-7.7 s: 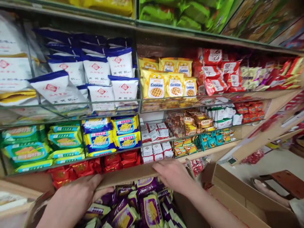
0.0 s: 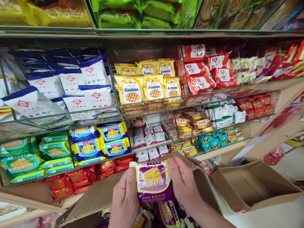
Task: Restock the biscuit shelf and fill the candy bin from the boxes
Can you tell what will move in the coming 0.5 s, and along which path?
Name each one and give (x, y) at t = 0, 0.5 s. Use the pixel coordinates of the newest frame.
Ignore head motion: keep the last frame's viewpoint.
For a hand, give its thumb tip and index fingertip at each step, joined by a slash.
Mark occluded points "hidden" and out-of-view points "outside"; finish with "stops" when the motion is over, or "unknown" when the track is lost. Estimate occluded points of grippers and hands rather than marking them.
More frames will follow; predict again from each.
purple soda biscuit pack: (153, 181) (148, 177)
left hand: (140, 169)/(143, 174) (132, 188)/(136, 174)
right hand: (170, 160)/(171, 174) (155, 182)/(153, 171)

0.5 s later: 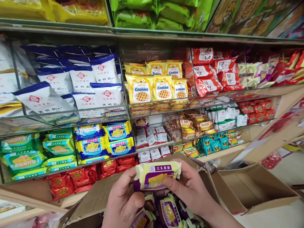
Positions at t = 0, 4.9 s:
purple soda biscuit pack: (157, 176) (165, 218)
left hand: (144, 187)/(144, 173) (145, 204)/(145, 192)
right hand: (165, 181)/(161, 170) (180, 188)/(180, 201)

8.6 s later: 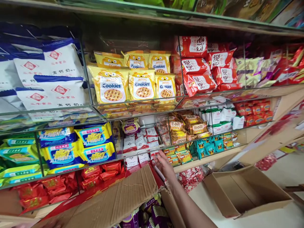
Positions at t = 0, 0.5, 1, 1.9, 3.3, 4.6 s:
cardboard box of purple biscuit packs: hidden hidden (123, 210) (130, 207) (123, 210) outside
small white and red snack packet: (156, 156) (160, 163) (167, 171) (161, 159) (155, 157) (154, 156)
right hand: (158, 155)/(159, 152) (162, 166)/(162, 164) (176, 179)/(174, 188) (164, 161)/(168, 160) (156, 158)/(154, 152) (186, 221)/(176, 193)

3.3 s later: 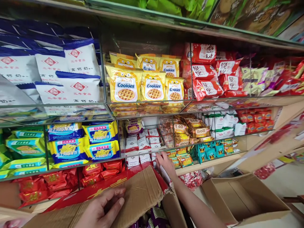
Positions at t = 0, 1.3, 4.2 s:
cardboard box of purple biscuit packs: (126, 208) outside (135, 210)
left hand: (124, 199)/(127, 194) outside/(101, 203) (91, 196)/(94, 194)
right hand: (157, 159)/(156, 153) (188, 222)/(178, 195) (131, 134)/(135, 124)

